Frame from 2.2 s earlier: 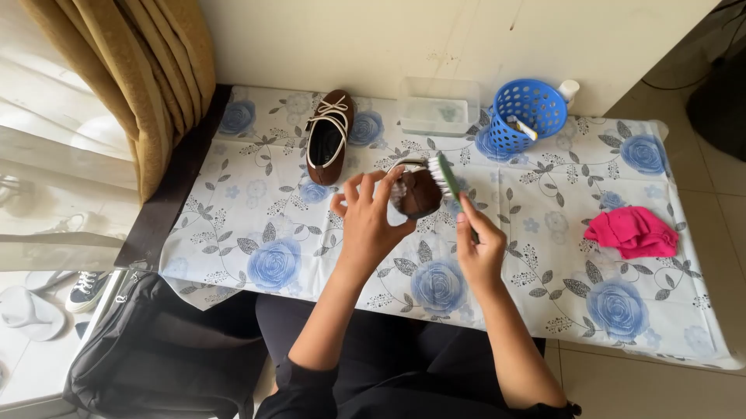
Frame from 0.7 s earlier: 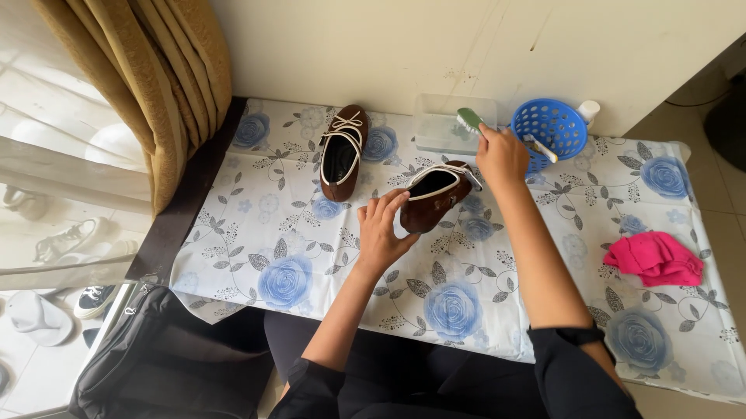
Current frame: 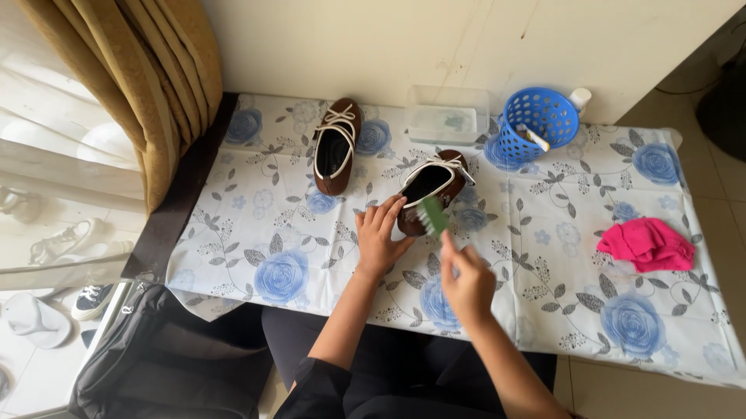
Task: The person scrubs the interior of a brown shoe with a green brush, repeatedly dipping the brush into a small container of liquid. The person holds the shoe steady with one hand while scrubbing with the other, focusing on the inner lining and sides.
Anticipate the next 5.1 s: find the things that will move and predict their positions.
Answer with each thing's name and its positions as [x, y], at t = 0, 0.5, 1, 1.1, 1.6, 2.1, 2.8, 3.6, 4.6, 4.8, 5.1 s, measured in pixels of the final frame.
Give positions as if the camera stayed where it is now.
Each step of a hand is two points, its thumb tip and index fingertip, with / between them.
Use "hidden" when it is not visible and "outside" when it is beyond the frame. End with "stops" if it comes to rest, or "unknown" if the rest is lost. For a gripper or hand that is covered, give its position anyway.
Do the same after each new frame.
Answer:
green scrub brush: [436, 220] [443, 224] [460, 215] [449, 224] [454, 230] [457, 257] [455, 258] [448, 254] [453, 248] [504, 243] [471, 254]
left hand: [413, 231]/[404, 196] [411, 231]/[408, 200] [423, 238]/[423, 212] [421, 237]/[420, 211] [418, 252]/[426, 216] [444, 243]/[437, 241] [447, 240]/[444, 235] [446, 230]/[445, 228] [443, 228]/[441, 226] [443, 231]/[442, 229] [453, 235]/[449, 232]
right hand: [445, 250]/[441, 235] [451, 254]/[449, 237] [465, 240]/[464, 225] [456, 252]/[453, 235] [459, 257]/[457, 241] [452, 297]/[459, 271] [485, 278]/[466, 266] [460, 265]/[451, 262] [483, 265]/[461, 252] [523, 269]/[511, 254] [467, 293]/[474, 268]

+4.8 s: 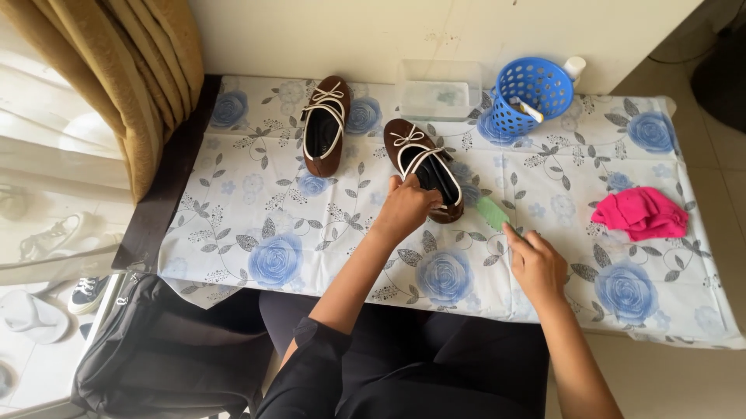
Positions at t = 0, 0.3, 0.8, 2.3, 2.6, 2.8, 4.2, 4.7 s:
brown flat shoe with white bow: [423, 169] [425, 167] [413, 168] [394, 176] [393, 178] [394, 176] [418, 180] [417, 181]
green scrub brush: [497, 218] [464, 230] [461, 203] [447, 219] [439, 244] [446, 217] [429, 225] [439, 213]
left hand: [435, 208]/[434, 206] [445, 212]/[442, 209] [444, 207]/[439, 208] [441, 203]/[442, 206] [443, 197]/[442, 197] [442, 199]/[439, 198] [385, 220]/[395, 219] [395, 227]/[398, 226]
right hand: [516, 243]/[504, 228] [461, 269]/[467, 244] [456, 237]/[462, 215] [438, 258]/[445, 236] [434, 254]/[444, 232] [442, 239]/[445, 223] [440, 253]/[433, 232] [454, 238]/[443, 216]

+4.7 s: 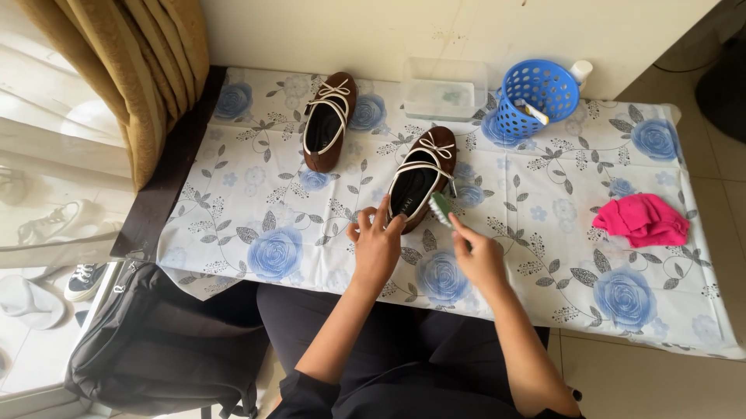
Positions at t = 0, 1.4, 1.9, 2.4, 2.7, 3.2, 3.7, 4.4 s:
brown flat shoe with white bow: [422, 179] [414, 183] [414, 182] [408, 221] stops
green scrub brush: [443, 212] [449, 91] [452, 79] [490, 142] [425, 188] [446, 171] [421, 188] [428, 178]
left hand: [399, 224]/[401, 224] [381, 157]/[365, 146] [386, 168]/[383, 151] [400, 190]/[408, 184] [402, 190]/[400, 181] [393, 189]/[393, 179] [395, 191]/[395, 181] [397, 178]/[390, 177]
right hand: [456, 237]/[447, 215] [458, 99]/[456, 90] [462, 98]/[463, 84] [499, 176]/[502, 157] [445, 203]/[434, 193] [467, 187]/[458, 180] [445, 206]/[432, 199] [449, 197]/[436, 180]

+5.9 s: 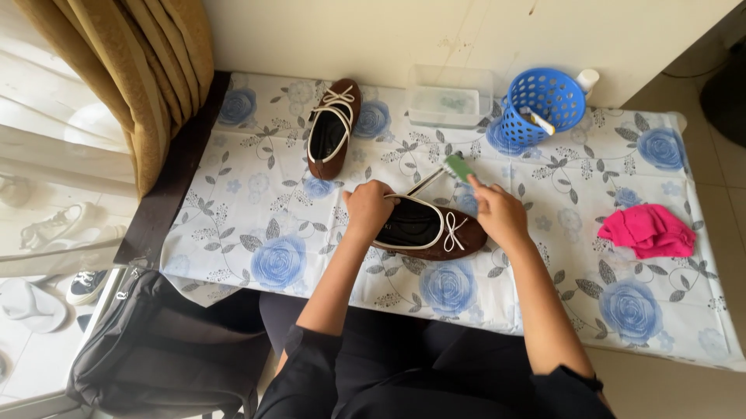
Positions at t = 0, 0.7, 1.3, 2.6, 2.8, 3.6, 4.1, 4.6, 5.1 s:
brown flat shoe with white bow: [423, 229] [428, 206] [428, 204] [434, 201] [432, 197] [431, 198] [434, 202] stops
green scrub brush: [463, 172] [474, 153] [459, 100] [437, 219] [418, 208] [417, 209] [431, 244] [442, 225] [423, 201]
left hand: [394, 201]/[394, 201] [398, 212]/[394, 222] [412, 212]/[391, 212] [409, 219]/[407, 222] [408, 222]/[407, 224] [410, 222]/[408, 223] [411, 225]/[411, 223] [413, 222]/[412, 219] [407, 224]/[406, 221]
right hand: [477, 199]/[466, 181] [486, 176]/[484, 161] [470, 99]/[474, 107] [450, 238]/[445, 230] [431, 226]/[426, 215] [431, 224]/[436, 233] [442, 256]/[455, 271] [468, 241]/[457, 244] [432, 223]/[427, 205]

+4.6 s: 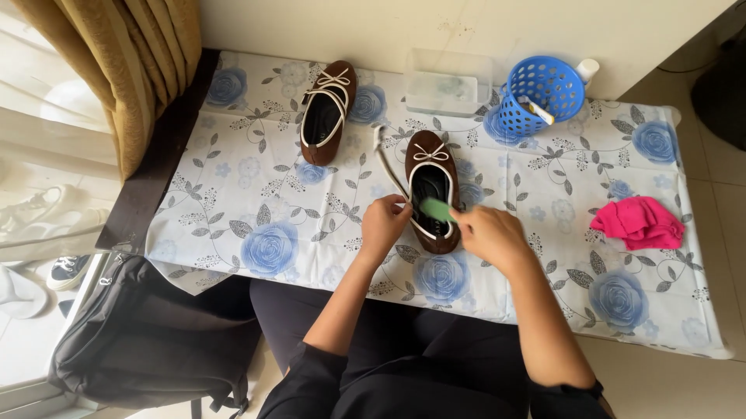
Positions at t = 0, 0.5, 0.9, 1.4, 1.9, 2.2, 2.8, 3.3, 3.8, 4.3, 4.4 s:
green scrub brush: [439, 211] [420, 186] [420, 184] [418, 204] [431, 235] [422, 204] [428, 211] [421, 201] [424, 219] [435, 241] [431, 216]
left hand: [410, 208]/[408, 204] [403, 210]/[401, 207] [402, 210]/[401, 208] [402, 212]/[401, 210] [407, 213]/[403, 208] [390, 194]/[394, 207] [398, 201]/[403, 214] [397, 204]/[404, 216] [399, 203]/[407, 214] [403, 202]/[410, 216] [405, 202]/[414, 216]
right hand: [465, 227]/[454, 230] [429, 208]/[423, 190] [431, 205]/[424, 189] [433, 226]/[433, 228] [455, 253]/[449, 258] [437, 225]/[435, 229] [435, 232]/[440, 235] [426, 223]/[432, 227] [435, 240]/[438, 249] [450, 258]/[453, 267] [437, 237]/[442, 243]

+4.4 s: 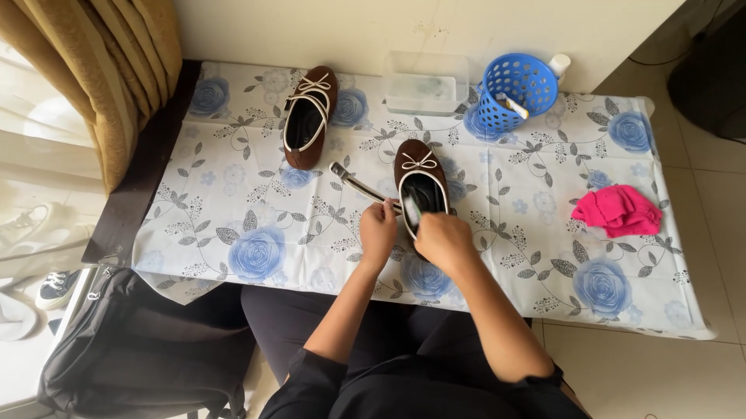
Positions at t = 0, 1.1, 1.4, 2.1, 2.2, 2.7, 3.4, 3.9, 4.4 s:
green scrub brush: [414, 212] [435, 211] [416, 224] [417, 193] [417, 201] [422, 183] [412, 192] [412, 197] [416, 199]
left hand: [388, 199]/[399, 213] [393, 184]/[401, 190] [401, 207]/[398, 211] [400, 211]/[400, 214] [399, 212]/[399, 213] [401, 212]/[401, 212] [398, 209]/[398, 211] [395, 208]/[397, 209] [392, 202]/[394, 202]
right hand: [420, 232]/[427, 238] [445, 238]/[440, 225] [429, 248]/[423, 244] [414, 213]/[423, 225] [423, 219]/[426, 231] [432, 186]/[420, 195] [427, 200]/[424, 211] [428, 206]/[431, 217] [438, 203]/[434, 211]

